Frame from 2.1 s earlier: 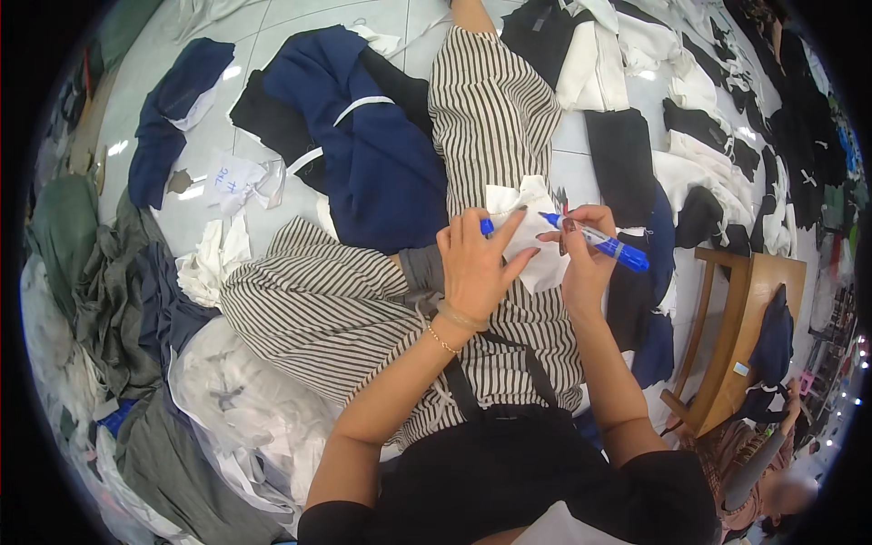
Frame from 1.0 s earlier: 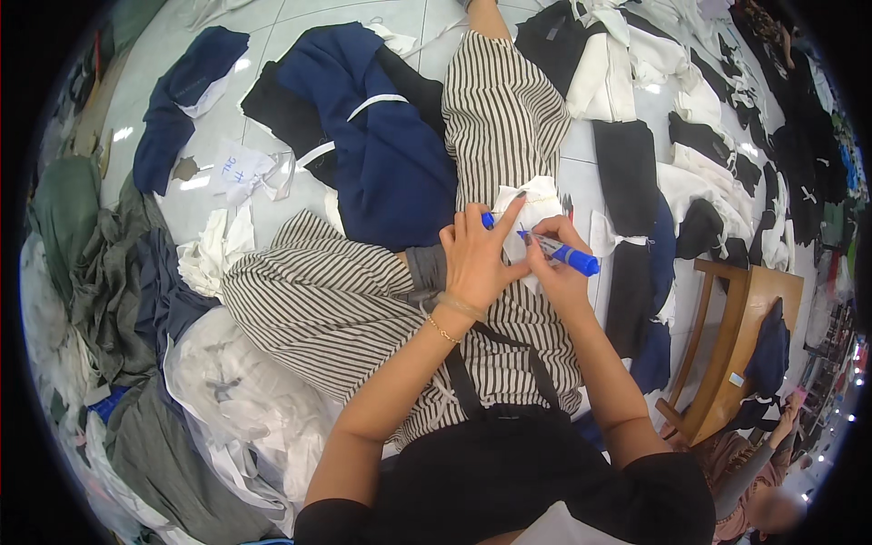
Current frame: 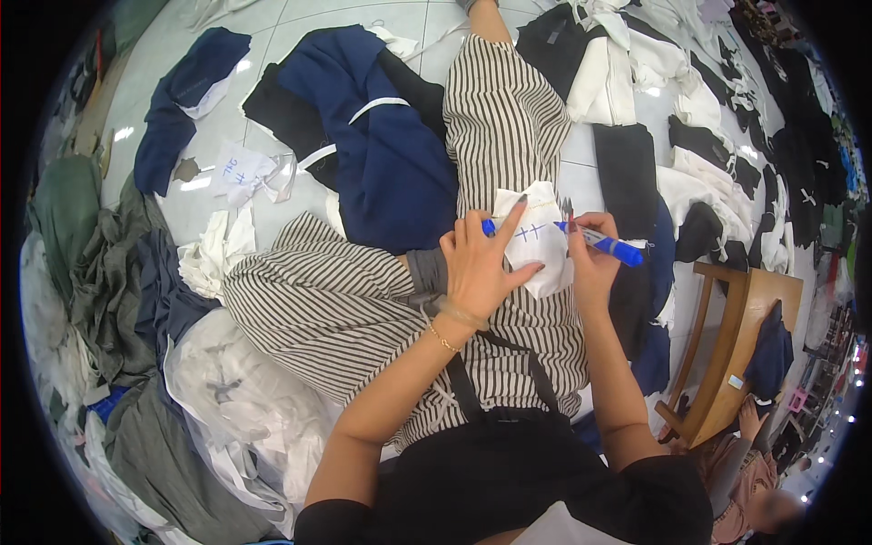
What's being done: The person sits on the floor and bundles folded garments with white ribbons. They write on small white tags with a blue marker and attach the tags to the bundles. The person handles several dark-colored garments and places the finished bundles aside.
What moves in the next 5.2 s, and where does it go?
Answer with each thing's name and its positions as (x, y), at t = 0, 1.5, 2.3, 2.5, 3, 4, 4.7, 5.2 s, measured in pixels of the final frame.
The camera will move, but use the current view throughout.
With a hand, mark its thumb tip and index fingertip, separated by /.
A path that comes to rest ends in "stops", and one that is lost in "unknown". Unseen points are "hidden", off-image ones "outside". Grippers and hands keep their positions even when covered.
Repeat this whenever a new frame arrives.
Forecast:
blue marker: (602, 243) (571, 276) (591, 266) (595, 261) (598, 259) (569, 264) (603, 274) (590, 263)
blue marker cap: (488, 228) (493, 242) (493, 242) (493, 241) (492, 242) (497, 278) hidden hidden
left hand: (534, 268)/(523, 207) (532, 286)/(517, 217) (535, 286)/(517, 217) (535, 285)/(517, 217) (537, 286)/(517, 218) (497, 305)/(488, 225) (544, 317)/(547, 235) (513, 205)/(495, 199)
right hand: (570, 230)/(576, 224) (542, 269)/(546, 259) (561, 259)/(565, 254) (565, 256)/(569, 254) (567, 253)/(572, 250) (524, 272)/(539, 260) (549, 277)/(560, 274) (580, 275)/(596, 281)

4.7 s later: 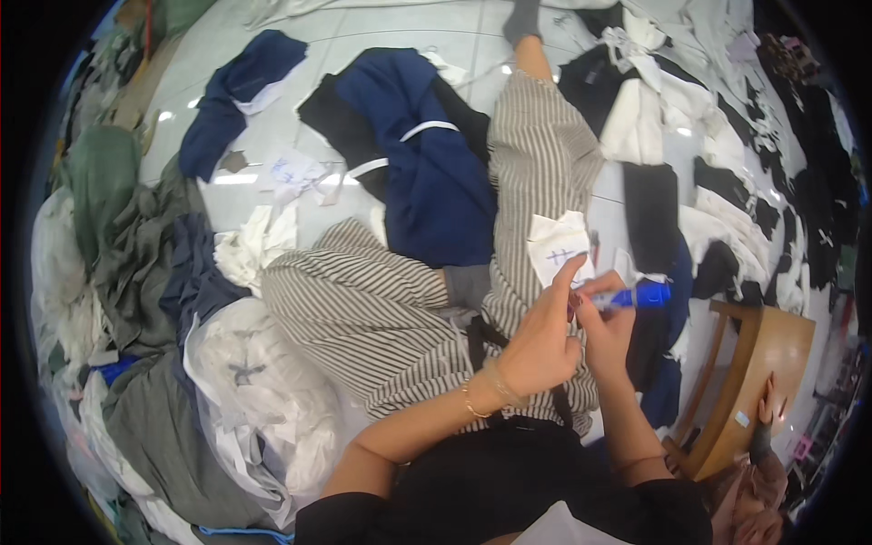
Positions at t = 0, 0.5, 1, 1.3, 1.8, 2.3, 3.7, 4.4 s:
white tag: (560, 248) (571, 269) (459, 216) (345, 209) (286, 203) (337, 186) (357, 155) (349, 154)
white ribbon: (426, 127) (426, 127) (426, 127) (426, 127) (426, 133) (365, 166) (377, 149) (436, 94)
left hand: (569, 332)/(577, 257) (546, 232)/(531, 225) (453, 204)/(448, 203) (345, 206)/(347, 192) (292, 189)/(300, 180) (344, 172)/(347, 171) (372, 156)/(371, 156) (353, 134)/(357, 135)
right hand: (576, 296)/(585, 295) (601, 306)/(616, 314) (481, 214)/(485, 206) (368, 179)/(370, 182) (433, 133)/(430, 125) (370, 174)/(366, 168) (381, 152)/(368, 134) (438, 98)/(435, 102)

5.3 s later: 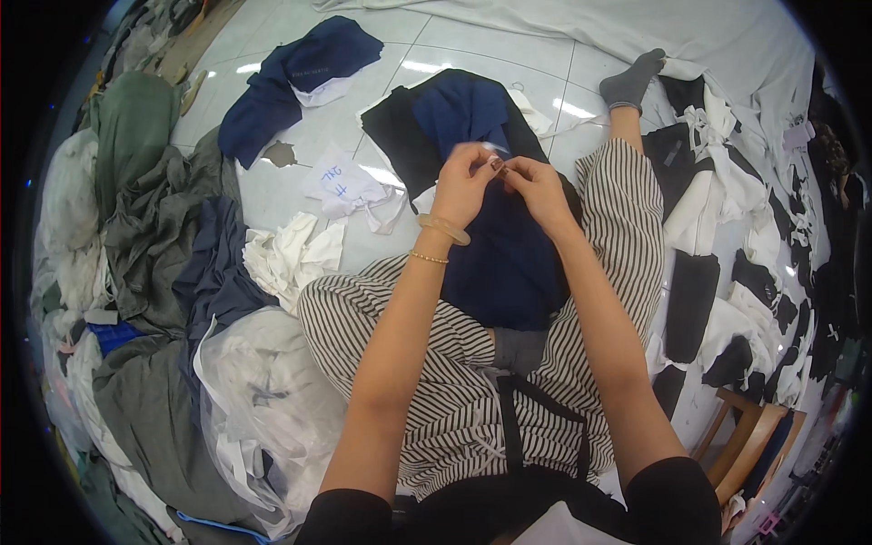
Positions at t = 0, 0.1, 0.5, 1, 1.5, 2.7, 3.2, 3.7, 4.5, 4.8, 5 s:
white ribbon: (493, 155) (497, 159) (496, 194) (498, 190) (478, 183) (494, 193) (486, 203) (507, 197) (508, 207) stops
left hand: (500, 162)/(499, 163) (506, 161)/(503, 158) (506, 156)/(507, 160) (491, 178)/(503, 166) (440, 187)/(442, 188) (494, 196)/(499, 203) (462, 193)/(468, 197) (504, 197)/(498, 193) (484, 221)/(489, 212) (488, 223)/(491, 214) (491, 220)/(494, 211)
right hand: (501, 172)/(497, 176) (500, 174)/(496, 178) (502, 193)/(493, 193) (513, 185)/(506, 180) (552, 181)/(553, 177) (508, 214)/(495, 204) (499, 213)/(497, 215) (499, 219)/(493, 214) (499, 221)/(497, 219) (501, 225)/(503, 219) (507, 219)/(508, 208)

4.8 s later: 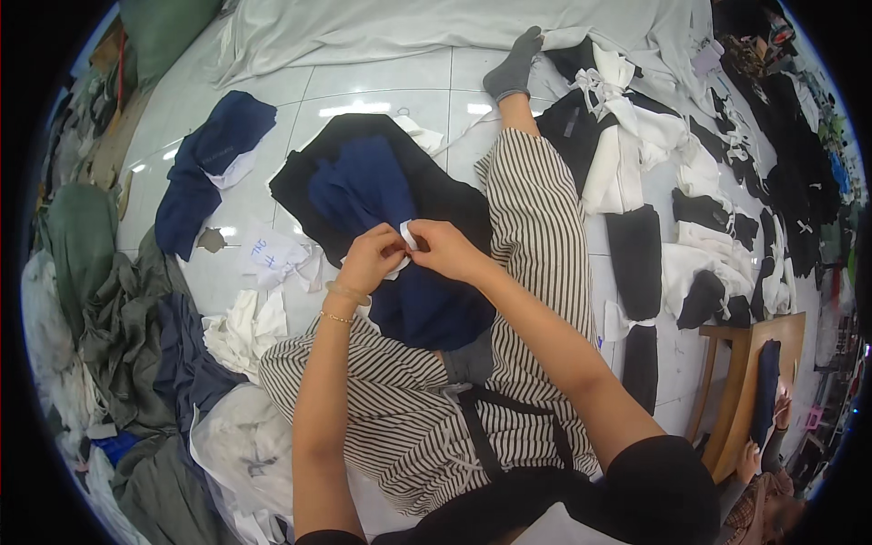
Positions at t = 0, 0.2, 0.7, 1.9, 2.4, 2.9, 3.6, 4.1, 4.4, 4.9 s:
white tag: (396, 268) (396, 268) (396, 268) (396, 268) (396, 268) (396, 211) hidden hidden hidden (362, 69)
white ribbon: (407, 237) (406, 233) (413, 241) (404, 240) (403, 239) (399, 214) hidden hidden hidden hidden
stack of navy garments: (401, 232) (401, 232) (401, 232) (401, 232) (395, 254) (454, 306) (404, 4) (409, 87) stops
stack of black garments: (433, 188) (433, 188) (433, 188) (433, 188) (433, 188) (433, 188) (433, 188) (433, 188) (392, 228) (404, 234)
left hand: (402, 253)/(403, 245) (405, 250)/(405, 240) (407, 234)/(411, 232) (380, 248)/(376, 248) (417, 289)/(393, 285) (482, 344)/(443, 271) outside (398, 235)/(380, 226) (413, 298)/(389, 282) (396, 313)/(399, 281)
right hand: (413, 252)/(413, 245) (416, 244)/(413, 234) (423, 235)/(426, 228) (436, 231)/(439, 227) (426, 274)/(427, 261) (552, 278)/(526, 235) outside (462, 116)/(458, 98) (455, 216)/(469, 228) (496, 252)/(503, 246)

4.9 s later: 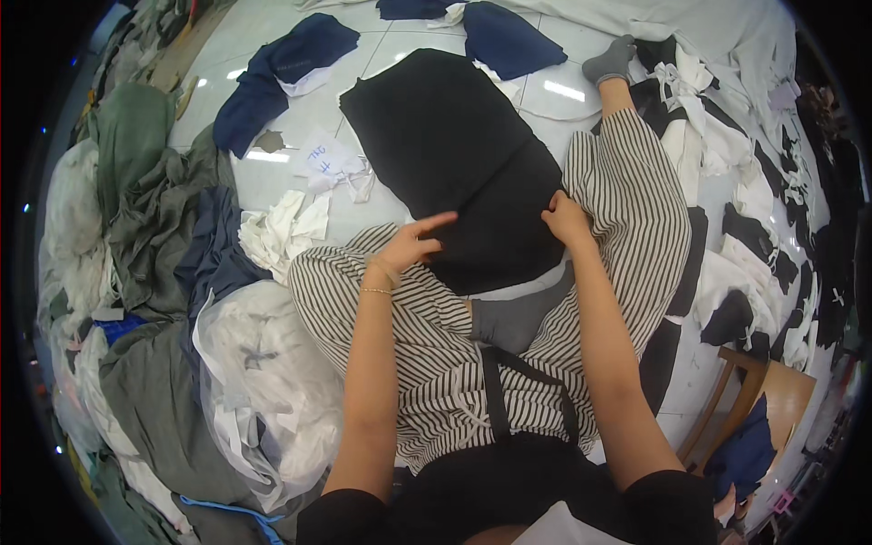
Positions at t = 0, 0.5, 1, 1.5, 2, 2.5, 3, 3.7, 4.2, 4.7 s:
pale tailor's chalk: hidden hidden hidden hidden (534, 268) (538, 261) (542, 255) (516, 244) (516, 248) (532, 269)
left hand: (436, 243)/(446, 213) (433, 133)/(415, 109) (394, 97)/(386, 90) (432, 123)/(429, 111) (516, 271)/(524, 239) (501, 252)/(509, 221) (504, 251)/(510, 222) (502, 243)/(512, 223) (502, 242)/(512, 223) unknown
right hand: (544, 212)/(552, 208) (490, 196)/(503, 169) (490, 188)/(496, 161) (497, 189)/(501, 166) (664, 218)/(662, 205) (530, 256)/(537, 251) (541, 262)/(549, 255) (514, 248)/(521, 246) (515, 254)/(520, 250) (536, 270)/(540, 268)

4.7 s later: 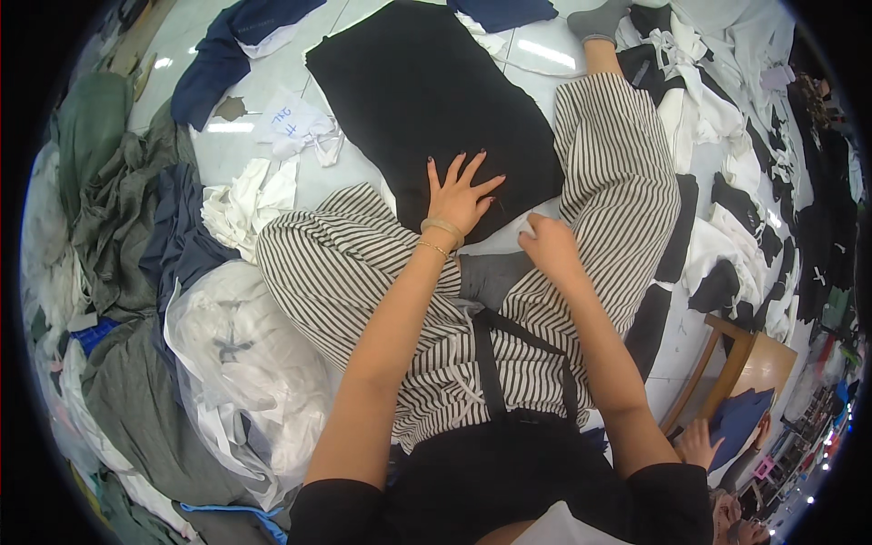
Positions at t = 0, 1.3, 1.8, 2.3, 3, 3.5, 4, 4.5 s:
right hand: (529, 229)/(533, 228) (675, 306)/(672, 318) (704, 303)/(708, 309) (478, 124)/(484, 104) (433, 155)/(433, 120) (554, 242)/(560, 213) (580, 196)/(576, 183) (524, 183)/(517, 176)

